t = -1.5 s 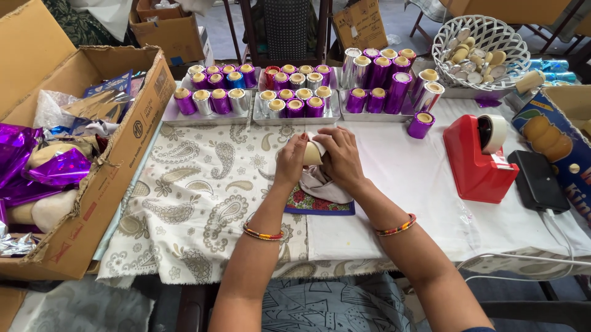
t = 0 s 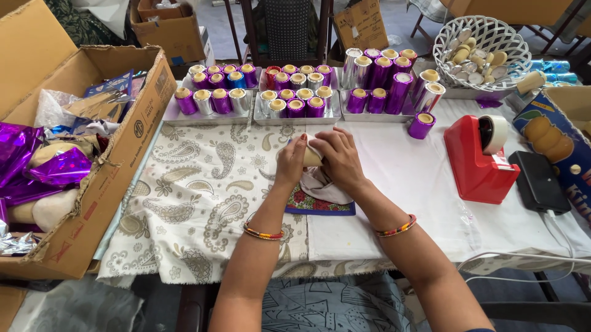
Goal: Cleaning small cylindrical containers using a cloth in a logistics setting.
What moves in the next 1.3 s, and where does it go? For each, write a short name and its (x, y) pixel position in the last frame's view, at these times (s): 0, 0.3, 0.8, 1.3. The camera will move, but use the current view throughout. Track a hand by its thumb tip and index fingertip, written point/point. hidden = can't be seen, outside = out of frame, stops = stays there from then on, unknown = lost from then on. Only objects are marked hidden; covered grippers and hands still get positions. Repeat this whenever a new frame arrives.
cream cylindrical container: (306, 153) (306, 153) (304, 148) (293, 144)
pale pinkish-white cleaning cloth: (321, 184) (321, 184) (320, 179) (331, 158)
left hand: (303, 137)/(310, 144) (303, 137)/(309, 144) (302, 134)/(304, 140) (289, 131)/(295, 137)
right hand: (315, 153)/(312, 141) (321, 152)/(314, 140) (321, 147)/(321, 137) (331, 141)/(330, 130)

